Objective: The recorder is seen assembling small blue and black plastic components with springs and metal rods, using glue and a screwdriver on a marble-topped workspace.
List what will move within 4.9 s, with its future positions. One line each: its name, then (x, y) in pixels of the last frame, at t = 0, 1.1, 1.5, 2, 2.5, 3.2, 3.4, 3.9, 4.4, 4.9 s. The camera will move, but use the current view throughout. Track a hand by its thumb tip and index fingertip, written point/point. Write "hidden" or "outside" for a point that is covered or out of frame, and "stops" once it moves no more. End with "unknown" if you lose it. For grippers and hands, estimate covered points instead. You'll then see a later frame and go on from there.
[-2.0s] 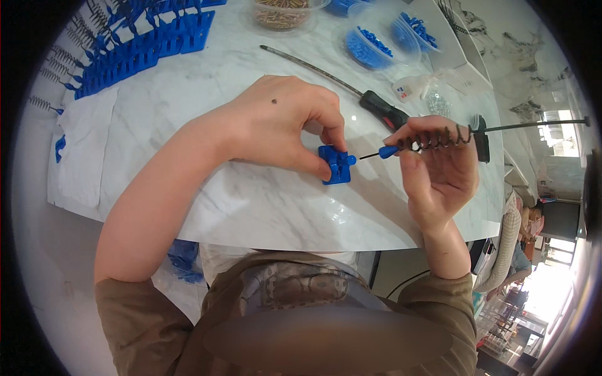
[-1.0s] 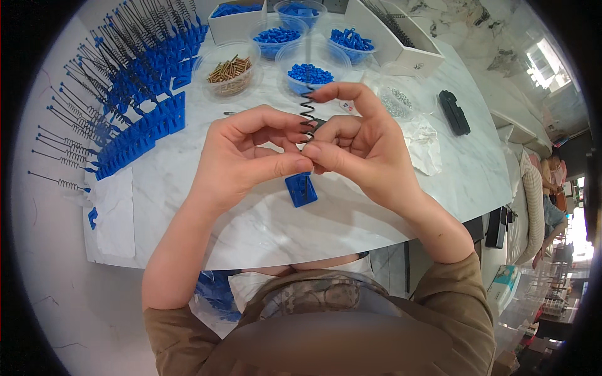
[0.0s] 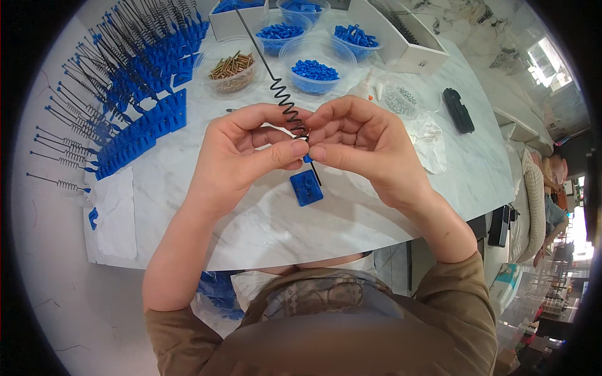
black coiled antenna rod with blue ends: (286, 103) (237, 94) (247, 98) (253, 96) (279, 108) (309, 134) (310, 135) (313, 140) (320, 147) (296, 158)
crumpled white tissue: (430, 141) (403, 139) (408, 152) (369, 176) (365, 172) (366, 158) (367, 158) (372, 154) (373, 151) (372, 148)
left hand: (300, 149)/(302, 113) (270, 129)/(266, 98) (277, 131)/(273, 97) (277, 126)/(273, 96) (297, 155)/(293, 119) (307, 177)/(308, 147) (308, 178)/(310, 148) (310, 180)/(314, 153) (313, 182)/(320, 152) (307, 185)/(315, 159)
right hand: (321, 151)/(312, 121) (407, 135)/(412, 123) (410, 143)/(416, 138) (381, 164)/(367, 151) (372, 164)/(361, 151) (371, 143)/(361, 133) (371, 140)/(361, 129) (373, 140)/(363, 128) (367, 141)/(358, 129) (358, 142)/(352, 133)

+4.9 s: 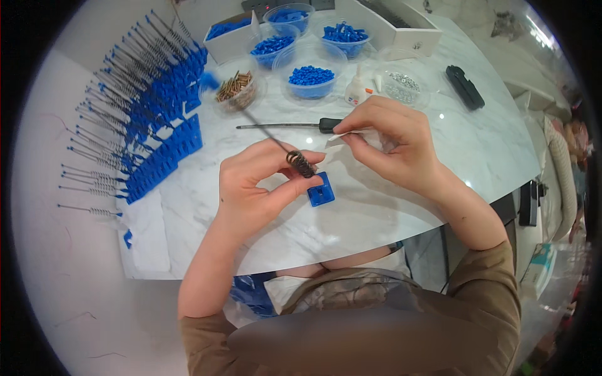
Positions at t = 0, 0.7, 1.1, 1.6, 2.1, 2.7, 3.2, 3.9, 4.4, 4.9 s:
black coiled antenna rod with blue ends: (299, 163) (274, 166) (269, 165) (275, 166) (281, 164) (281, 163) (284, 162) stops
crumpled white tissue: (367, 141) (386, 144) (388, 146) (385, 159) (377, 168) (368, 175) (366, 176) (367, 176) (366, 178) (385, 153)
left hand: (314, 186)/(316, 161) (302, 181)/(302, 158) (297, 178)/(295, 157) (300, 180)/(300, 165) (304, 178)/(305, 164) (299, 181)/(301, 163) (300, 182)/(302, 163) (302, 182)/(304, 161) (305, 176)/(308, 162) unknown
right hand: (356, 137)/(348, 130) (351, 145)/(347, 136) (352, 143)/(347, 138) (351, 160)/(348, 157) (352, 170)/(346, 168) (350, 176)/(346, 175) (348, 175)/(344, 177) (347, 175)/(344, 176) (346, 175)/(344, 176) (362, 156)/(354, 158)

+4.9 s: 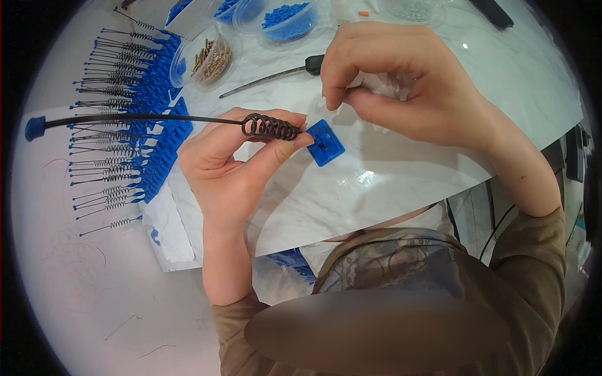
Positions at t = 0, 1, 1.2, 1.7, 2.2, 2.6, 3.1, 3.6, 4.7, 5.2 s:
black coiled antenna rod with blue ends: (267, 127) (269, 126) (269, 128) (280, 123) (300, 113) (307, 106) (291, 106) (287, 107) (301, 99) (305, 95)
crumpled white tissue: (381, 86) (374, 95) (379, 81) (505, 57) (494, 53) stops
right hand: (361, 96)/(348, 101) (354, 107)/(337, 94) (356, 66)/(339, 60) (500, 17)/(489, 5) (341, 149)/(319, 103) (322, 144)/(286, 92) (260, 106)/(245, 102) (260, 105)/(244, 99) (321, 129)/(293, 83) (321, 126)/(288, 85)

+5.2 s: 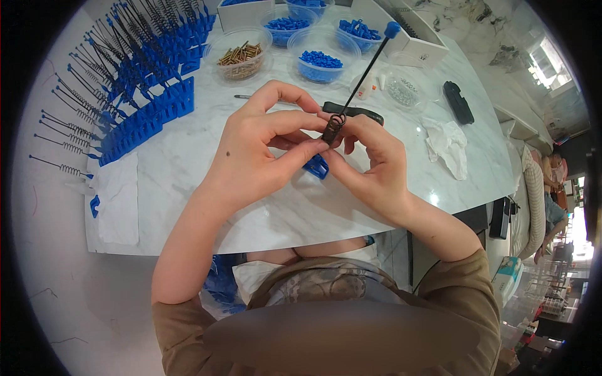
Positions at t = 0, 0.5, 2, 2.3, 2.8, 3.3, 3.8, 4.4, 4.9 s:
blue plastic square base mount: (317, 166) (319, 154) (285, 126) (279, 121) (279, 124) (280, 125) (279, 124) (287, 121) (282, 122)
black coiled antenna rod with blue ends: (334, 127) (341, 119) (311, 24) (307, 27) (310, 21) (319, 9) (320, 5) (309, 5) (325, 15)
left hand: (314, 144)/(326, 127) (317, 165)/(313, 145) (290, 119)/(285, 106) (287, 116)/(284, 99) (282, 113)/(282, 101) (293, 112)/(291, 102) (277, 109)/(293, 98) (284, 112)/(295, 100) (288, 110)/(293, 103)
right hand: (330, 153)/(327, 115) (336, 145)/(335, 124) (311, 77)/(289, 42) (307, 79)/(296, 55) (304, 78)/(292, 71) (308, 76)/(299, 67) (309, 72)/(299, 61) (309, 65)/(302, 60) (305, 85)/(296, 69)

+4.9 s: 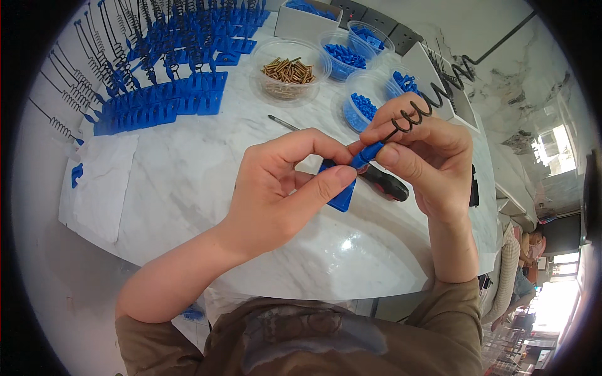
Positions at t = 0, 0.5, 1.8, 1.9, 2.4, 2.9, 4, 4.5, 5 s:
black coiled antenna rod with blue ends: (435, 94) (434, 95) (430, 90) (431, 91) (429, 89) (423, 87) (401, 79) (380, 75) (376, 76)
left hand: (347, 173)/(352, 165) (346, 173)/(350, 169) (347, 175)/(353, 168) (347, 175)/(353, 169) (347, 175)/(353, 169) (347, 176)/(350, 167) (340, 170)/(351, 169) (338, 159)/(346, 173) unknown
right hand: (379, 156)/(379, 137) (382, 158)/(372, 139) (379, 162)/(368, 144) (379, 162)/(368, 144) (378, 161)/(369, 142) (375, 161)/(367, 143) (369, 154)/(364, 141) (362, 148)/(354, 139) (362, 148)/(352, 142)

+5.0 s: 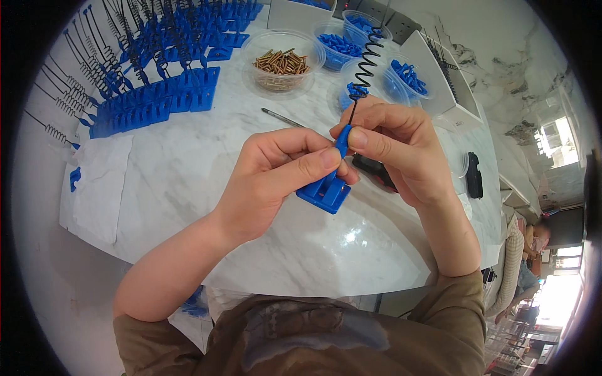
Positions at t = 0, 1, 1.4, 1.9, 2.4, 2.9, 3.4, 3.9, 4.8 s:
blue plastic square base mount: (326, 189) (329, 190) (329, 189) (324, 189) (317, 183) (304, 206) (305, 213) (305, 210) (301, 203)
black coiled antenna rod with blue ends: (368, 63) (374, 67) (375, 72) (363, 76) (351, 59) (337, 56) (361, 72) (362, 81) (362, 85)
right hand: (355, 140)/(345, 134) (357, 144)/(345, 135) (356, 148)/(342, 133) (347, 147)/(334, 133) (359, 139)/(337, 139) (368, 139)/(334, 131) (352, 159)/(340, 148) (350, 159)/(341, 157) (349, 157)/(338, 150)

